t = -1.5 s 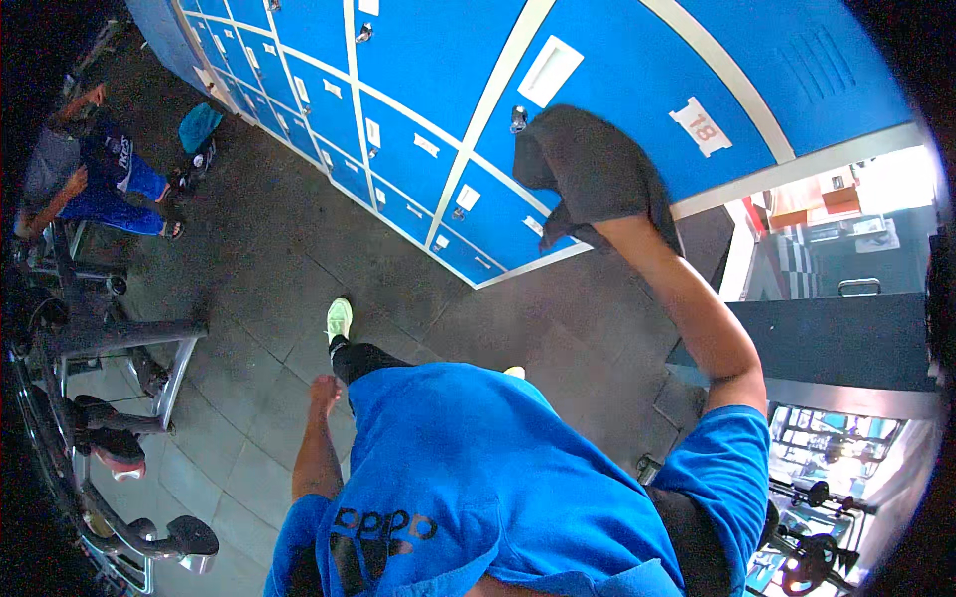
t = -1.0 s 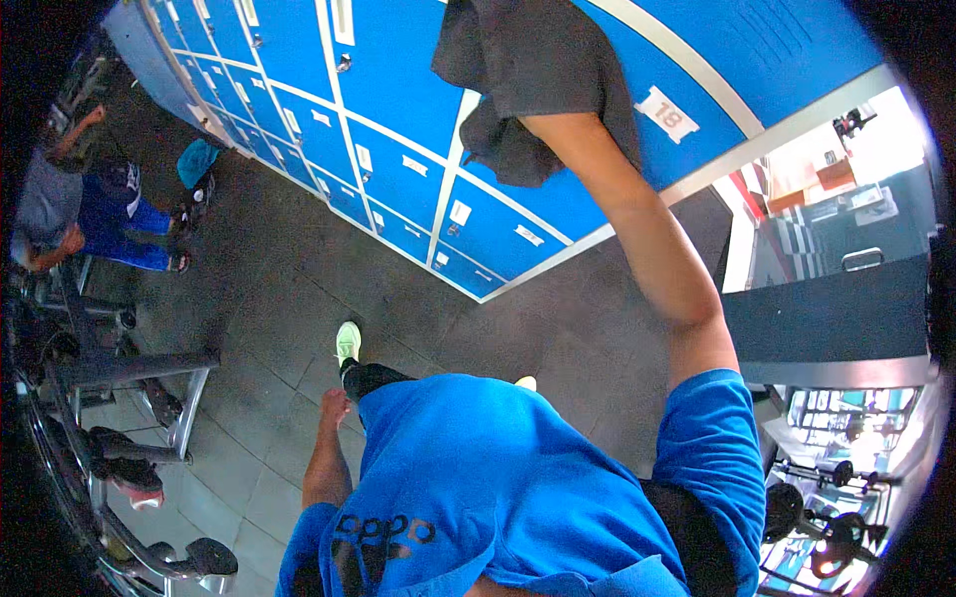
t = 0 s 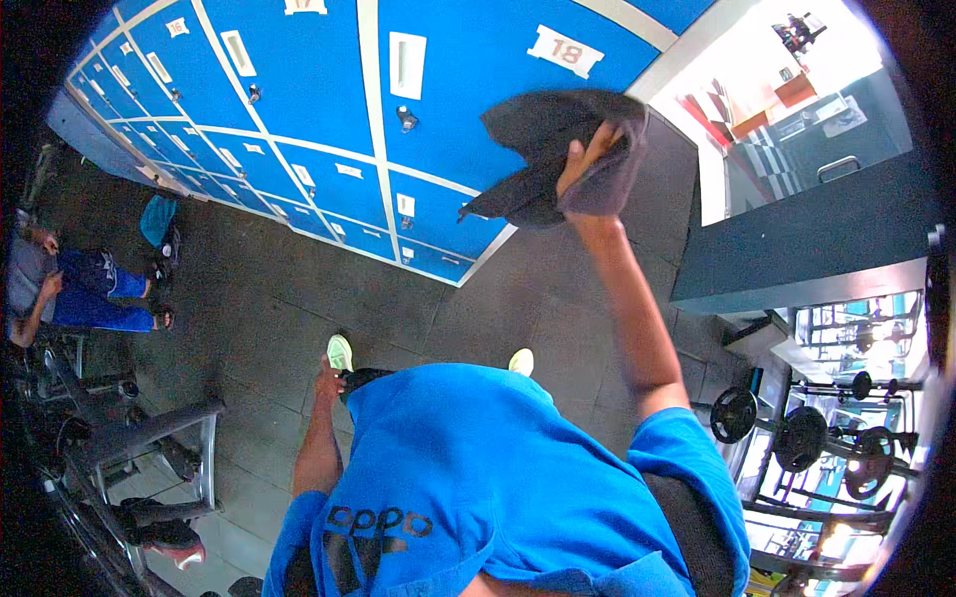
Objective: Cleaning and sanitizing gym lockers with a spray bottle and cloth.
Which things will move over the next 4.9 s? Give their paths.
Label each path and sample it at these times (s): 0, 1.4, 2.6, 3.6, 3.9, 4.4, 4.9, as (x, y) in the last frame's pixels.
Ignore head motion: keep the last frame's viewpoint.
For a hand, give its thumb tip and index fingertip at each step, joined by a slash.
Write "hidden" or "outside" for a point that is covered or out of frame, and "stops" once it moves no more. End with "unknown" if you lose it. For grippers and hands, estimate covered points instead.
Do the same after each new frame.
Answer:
dark gray cloth: (553, 149) (585, 121) (546, 294) (492, 311) (416, 206) (418, 189) (400, 185)
blue locker door number 18: (485, 82) (485, 82) (485, 82) (446, 93) (477, 73) (490, 71) (498, 97)
left hand: (321, 355)/(339, 370) (338, 384)/(331, 380) (431, 130)/(383, 97) (389, 173)/(386, 150) (394, 129)/(392, 116) (398, 115)/(380, 119) (399, 112)/(422, 44)
right hand: (575, 141)/(608, 111) (582, 80)/(611, 62) (525, 320)/(520, 297) (508, 273)/(520, 260) (425, 159)/(437, 163) (431, 139)/(443, 143) (435, 135)/(439, 144)

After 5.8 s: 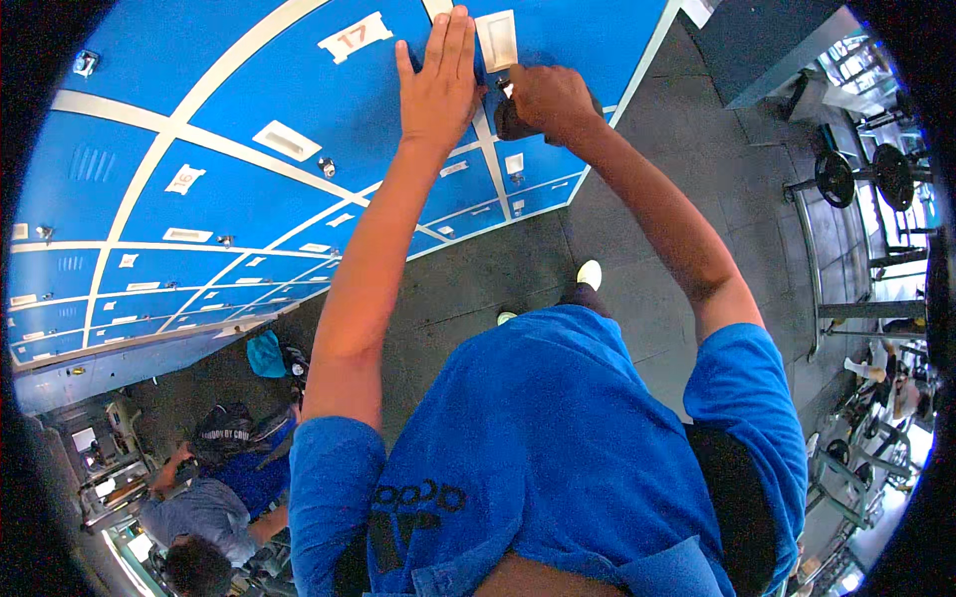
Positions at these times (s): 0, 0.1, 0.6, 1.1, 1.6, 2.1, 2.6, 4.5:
dark gray cloth: (515, 119) (522, 129) (533, 155) (523, 143) (510, 153) (518, 171) (622, 215) outside
left hand: (481, 84)/(467, 20) (484, 86)/(468, 21) (484, 87)/(474, 21) (479, 88)/(471, 24) (464, 82)/(470, 20) (466, 97)/(464, 29) (488, 371)/(479, 349) (340, 43)/(304, 12)
right hand: (514, 90)/(519, 85) (521, 98)/(528, 95) (501, 92)/(529, 94) (491, 98)/(528, 106) (494, 87)/(499, 110) (510, 105)/(505, 122) (636, 174)/(635, 168) outside

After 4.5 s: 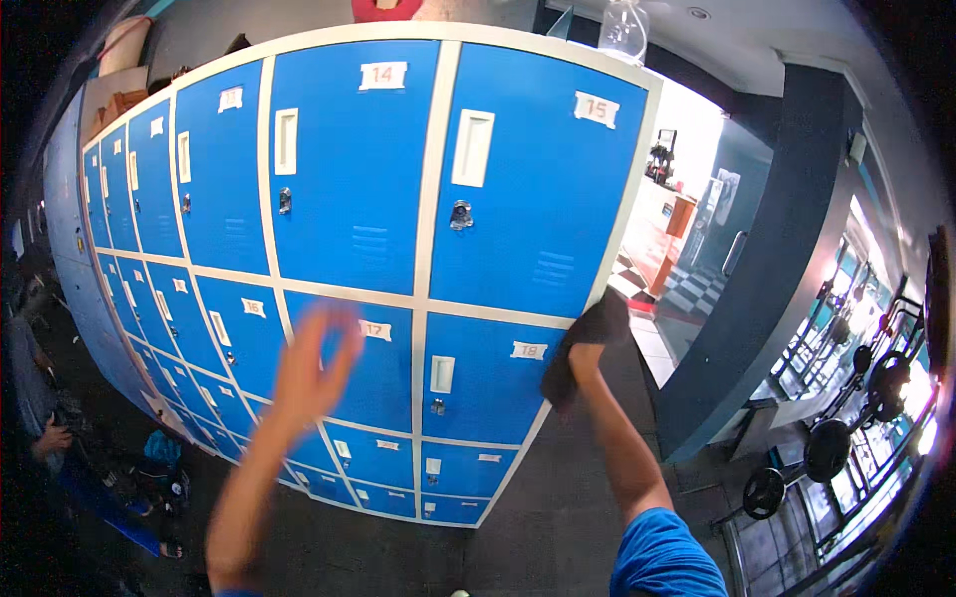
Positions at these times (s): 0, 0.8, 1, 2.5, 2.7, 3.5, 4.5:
dark gray cloth: (586, 337) (537, 403) (558, 349) (539, 432) (518, 472) (495, 507) (478, 524)
clear spray bottle: (623, 30) hidden hidden (386, 556) (386, 554) (406, 553) (399, 553)
blue locker door number 21: (465, 469) (465, 469) (465, 469) (465, 469) (465, 469) (465, 469) (492, 487)
right hand: (589, 318)/(592, 301) (532, 392)/(535, 378) (542, 345)/(549, 326) (536, 427)/(540, 426) (522, 456)/(531, 445) (502, 491)/(506, 486) (484, 501)/(488, 488)

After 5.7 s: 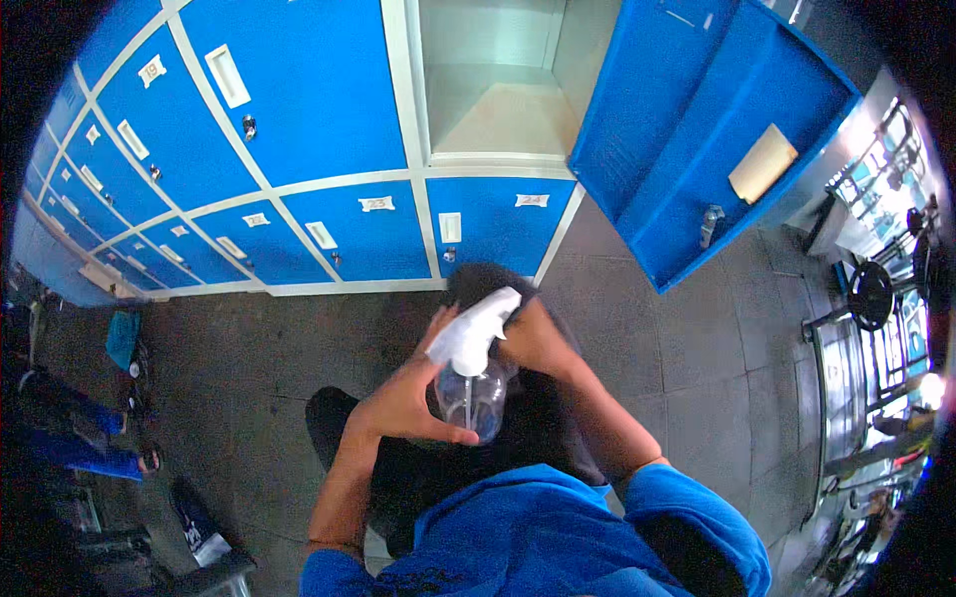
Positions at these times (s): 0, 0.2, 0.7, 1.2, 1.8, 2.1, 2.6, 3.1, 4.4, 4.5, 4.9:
dark gray cloth: (485, 287) (467, 415) (472, 183) (499, 243) (472, 293) (485, 289) (472, 295) (463, 291) (451, 279) (447, 277) (406, 274)
clear spray bottle: (471, 376) (464, 350) (516, 206) (587, 141) (507, 68) (509, 74) (501, 88) (505, 93) (535, 82) (537, 82) (553, 104)
left hand: (469, 438)/(460, 342) (478, 407)/(453, 326) (518, 282)/(476, 209) (503, 275)/(486, 261) (456, 307)/(460, 289) (459, 309)/(458, 296) (451, 309)/(447, 292) (438, 302)/(426, 288) (444, 319)/(442, 308) (445, 318)/(442, 303) (452, 317)/(448, 306)
right hand: (479, 319)/(471, 295) (479, 335)/(474, 328) (495, 219)/(523, 152) (591, 117)/(595, 86) (492, 38)/(502, 43) (494, 43)/(509, 48) (491, 60)/(478, 49) (481, 71)/(472, 65) (514, 56)/(542, 50) (514, 55)/(541, 50) (539, 62)/(552, 53)

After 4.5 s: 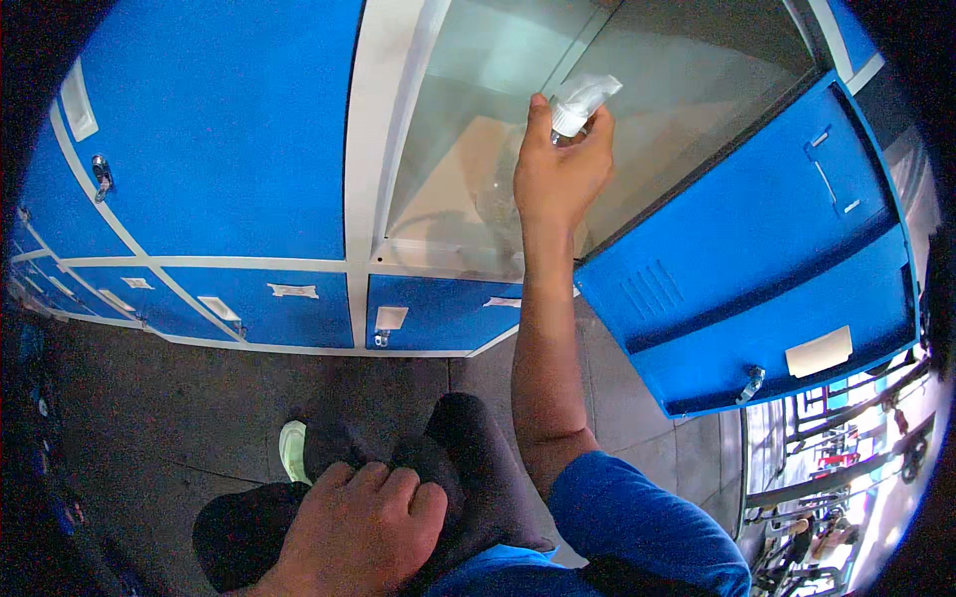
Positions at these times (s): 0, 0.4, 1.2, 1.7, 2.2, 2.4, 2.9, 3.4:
dark gray cloth: (411, 463) (348, 445) (448, 483) (433, 413) (554, 325) (561, 260) (604, 138) (432, 24)
clear spray bottle: (556, 146) (583, 198) (526, 334) (463, 364) (427, 380) (417, 384) stops
left hand: (417, 523)/(413, 509) (422, 512)/(415, 498) (423, 504)/(415, 488) (411, 423)/(394, 406) (569, 263)/(543, 248) (607, 161)/(572, 143) (676, 129)/(686, 62) unknown
right hand: (536, 98)/(573, 99) (591, 132)/(599, 115) (533, 287)/(510, 260) (369, 398)/(367, 365) (412, 379)/(412, 362) (489, 356)/(490, 360) (559, 83)/(559, 59) unknown

